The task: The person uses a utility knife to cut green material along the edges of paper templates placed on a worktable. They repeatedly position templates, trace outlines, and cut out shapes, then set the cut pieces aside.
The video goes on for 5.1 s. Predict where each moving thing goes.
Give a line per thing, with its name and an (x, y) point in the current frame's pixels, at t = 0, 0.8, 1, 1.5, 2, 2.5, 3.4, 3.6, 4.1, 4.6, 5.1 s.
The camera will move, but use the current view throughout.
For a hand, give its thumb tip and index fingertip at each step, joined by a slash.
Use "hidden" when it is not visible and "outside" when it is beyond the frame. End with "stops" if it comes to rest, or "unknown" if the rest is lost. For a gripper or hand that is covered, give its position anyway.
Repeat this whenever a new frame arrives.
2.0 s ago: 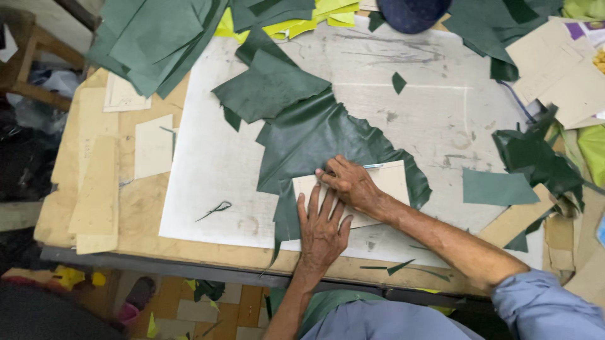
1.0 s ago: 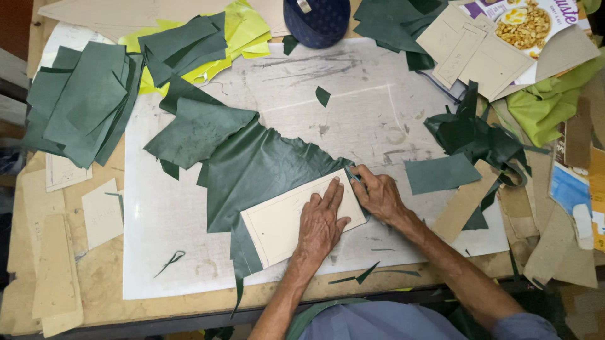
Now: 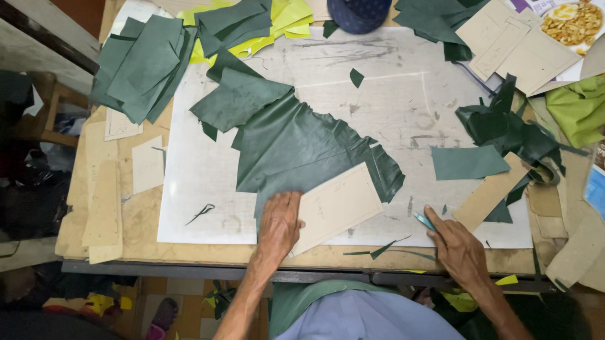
light blue utility knife: (424, 222) (447, 242) (453, 247) (467, 259) (555, 174) (500, 134) (416, 152) (449, 129) (345, 128) (409, 204) (401, 225)
rectangular cardboard template with orange printed back: (331, 208) (291, 125) (292, 125) (275, 117) (535, 76) (551, 63) stops
large irregular dark green leather sheet: (288, 144) (288, 144) (288, 144) (288, 144) (288, 144) (288, 144) (288, 144) (288, 144) (284, 136) (321, 192) (318, 197)
large green leather rectangle: hidden (342, 220) (348, 231) (348, 231) (348, 231) (353, 236) (59, 204) (96, 205) (110, 216) stops
dark green tapered leather offcut: (386, 172) (386, 172) (386, 172) (386, 172) (386, 172) (386, 172) (402, 165) (430, 140) (418, 141) stops
narrow green leather strip: (259, 206) (259, 206) (259, 206) (259, 206) (259, 206) (259, 206) (259, 206) (259, 206) (259, 216) (279, 247) (299, 278)
left hand: (302, 220)/(299, 188) (313, 217)/(308, 195) (279, 152)/(259, 113) (258, 142)/(249, 133) (427, 193)/(419, 162) (327, 231)/(304, 213) (35, 201)/(17, 201) (100, 203)/(88, 190) (266, 235)/(263, 226) (282, 249)/(288, 226) (315, 172)/(317, 151)
right hand: (429, 232)/(426, 205) (412, 250)/(393, 221) (433, 257)/(411, 224) (467, 247)/(464, 244) (536, 159)/(542, 157) (494, 140)/(503, 129) (402, 159)/(413, 157) (435, 138)/(449, 135) (332, 141)/(345, 138) (389, 215)/(400, 220) (387, 228)/(405, 229)

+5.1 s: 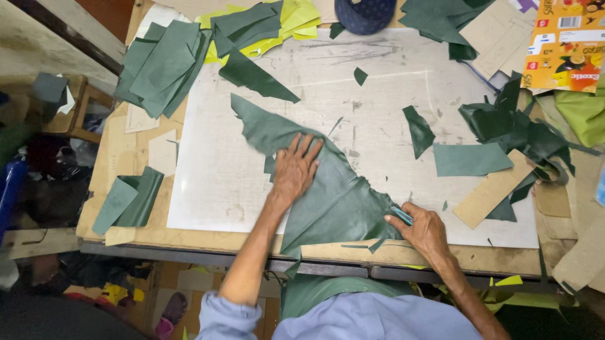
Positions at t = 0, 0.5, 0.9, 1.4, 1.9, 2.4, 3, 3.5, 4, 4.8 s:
light blue utility knife: (402, 215) (415, 221) (406, 222) (401, 225) (482, 173) (494, 150) (495, 155) (357, 251) (367, 208) (373, 211)
large irregular dark green leather sheet: (321, 189) (313, 162) (318, 173) (318, 174) (335, 156) (318, 164) (318, 149) stops
small grey-green leather rectangle: (471, 160) (471, 160) (471, 160) (471, 160) (486, 163) (448, 164) (455, 159) (322, 266) (324, 207) (328, 206)
tan cardboard strip: (493, 189) (493, 189) (493, 189) (493, 189) (493, 189) (472, 200) (484, 196) stops
left hand: (317, 163)/(319, 143) (368, 218)/(357, 185) (287, 170)/(270, 155) (284, 153)/(289, 145) (335, 175)/(310, 151) (376, 218)/(359, 188) (283, 226)/(267, 204) (304, 273)/(304, 260) (300, 216)/(289, 200) (292, 216)/(295, 205)
right hand: (388, 218)/(406, 220) (398, 222)/(411, 224) (388, 229)/(405, 222) (397, 221)/(407, 219) (462, 172)/(482, 165) (473, 162)/(495, 162) (474, 163)/(487, 163) (336, 267)/(332, 251) (354, 207)/(359, 202) (357, 215)/(362, 210)

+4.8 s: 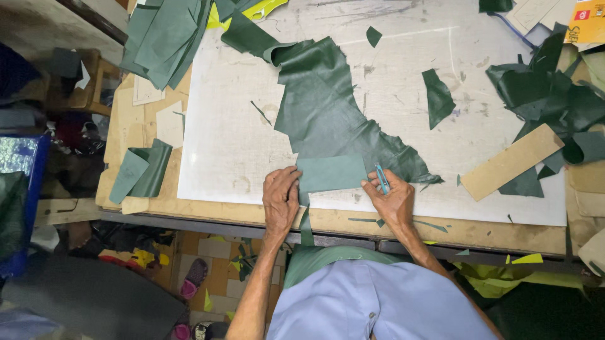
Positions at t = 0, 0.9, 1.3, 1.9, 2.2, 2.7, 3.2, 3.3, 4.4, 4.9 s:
light blue utility knife: (382, 179) (382, 180) (386, 178) (368, 162) (362, 165) (406, 182) (390, 123) (365, 133) (414, 146) (359, 209)
left hand: (293, 183)/(297, 172) (292, 187)/(298, 175) (290, 187)/(295, 175) (351, 181)/(350, 165) (351, 183)/(352, 162) (354, 184)/(354, 164) (327, 180)/(320, 166) (324, 180)/(315, 166) (326, 185)/(323, 160) (285, 181)/(299, 163)
right hand: (364, 183)/(370, 177) (364, 183)/(368, 176) (374, 182)/(380, 172) (368, 165)/(370, 156) (364, 165)/(365, 156) (410, 190)/(408, 185) (397, 132)/(387, 117) (377, 141)/(359, 129) (392, 154)/(373, 146) (355, 195)/(353, 183)

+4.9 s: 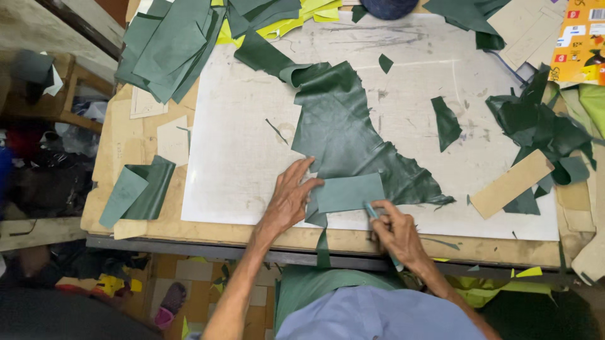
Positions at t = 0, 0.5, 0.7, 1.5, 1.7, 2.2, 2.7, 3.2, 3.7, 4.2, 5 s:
light blue utility knife: (380, 231) (322, 195) (322, 199) (364, 207) (375, 209) (403, 214) (385, 180) (420, 204) (435, 180) (409, 189) (490, 249)
large irregular dark green leather sheet: (340, 132) (340, 132) (340, 132) (340, 132) (340, 132) (340, 132) (340, 132) (340, 132) (349, 127) (354, 136) (404, 199)
small grey-green leather rectangle: (349, 193) (349, 193) (349, 193) (349, 193) (349, 193) (357, 191) (315, 182) (183, 25) (188, 41) stops
left hand: (305, 203)/(321, 185) (309, 206)/(326, 185) (311, 205)/(326, 184) (320, 204)/(326, 183) (316, 203)/(336, 188) (331, 203)/(339, 187) (304, 181)/(307, 170) (174, 36)/(170, 28) (303, 166)/(299, 155) (344, 294)/(348, 275) (374, 143)/(364, 128)
right hand: (375, 217)/(372, 205) (318, 202)/(321, 191) (321, 212)/(323, 197) (354, 223)/(327, 207) (362, 227)/(337, 207) (410, 220)/(390, 198) (388, 193)/(381, 168) (417, 209)/(420, 199) (420, 181)/(443, 171) (405, 199)/(410, 196) (473, 247)/(479, 250)

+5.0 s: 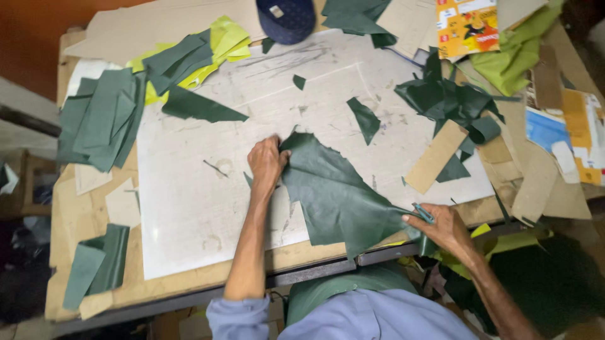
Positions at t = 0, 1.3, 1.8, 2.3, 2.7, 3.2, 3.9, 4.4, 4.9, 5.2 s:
light blue utility knife: (423, 213) (502, 183) (418, 163) (401, 146) (402, 131) (361, 136) (329, 205) stops
large irregular dark green leather sheet: (331, 194) (297, 186) (311, 182) (305, 185) (296, 190) (260, 205) (270, 213) stops
small triangular green leather scrap: hidden hidden hidden (157, 192) (133, 196) stops
left hand: (291, 153)/(278, 143) (264, 199)/(242, 185) (277, 194)/(267, 179) (224, 189)/(199, 186) (285, 220)/(267, 206) (343, 173)/(312, 156) (262, 164)/(257, 155) (263, 164)/(261, 157) (268, 171)/(269, 167) (269, 148)/(267, 143)
right hand: (406, 217)/(416, 217) (489, 181)/(492, 175) (414, 164)/(415, 159) (407, 151)/(402, 140) (407, 135)/(403, 128) (351, 142)/(350, 126) (337, 201)/(327, 194) (333, 209)/(329, 201) stops

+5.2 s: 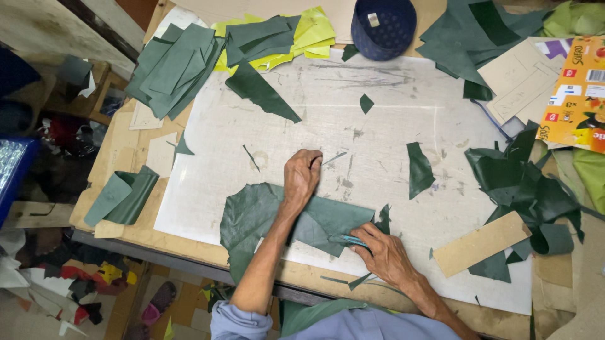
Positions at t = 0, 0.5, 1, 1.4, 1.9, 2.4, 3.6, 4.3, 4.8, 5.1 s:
light blue utility knife: (350, 241) (352, 239) (353, 241) (350, 238) (362, 236) (359, 240) (456, 191) stops
rectangular cardboard template with orange printed back: (577, 94) (577, 94) (577, 94) (577, 94) (577, 94) (577, 94) (577, 94) outside (462, 113) (420, 99)
large irregular dark green leather sheet: (295, 222) (295, 222) (295, 222) (295, 222) (295, 222) (295, 222) (340, 203) (395, 190) stops
thin dark green leather sliver: (251, 158) (251, 158) (251, 158) (259, 156) (272, 154) (277, 150) hidden hidden hidden hidden
left hand: (320, 159)/(319, 153) (319, 166)/(324, 158) (257, 202)/(262, 186) (246, 147)/(249, 144) (243, 149)/(249, 146) (249, 152)/(250, 150) (310, 220)/(310, 198) (364, 197)/(357, 175) (462, 168)/(471, 138) (454, 141)/(452, 138)
right hand: (354, 248)/(353, 235) (353, 247)/(352, 235) (353, 249)/(353, 234) (349, 247)/(350, 232) (353, 245)/(355, 229) (350, 247)/(352, 234) (548, 160)/(565, 140) outside (558, 178)/(566, 153) outside

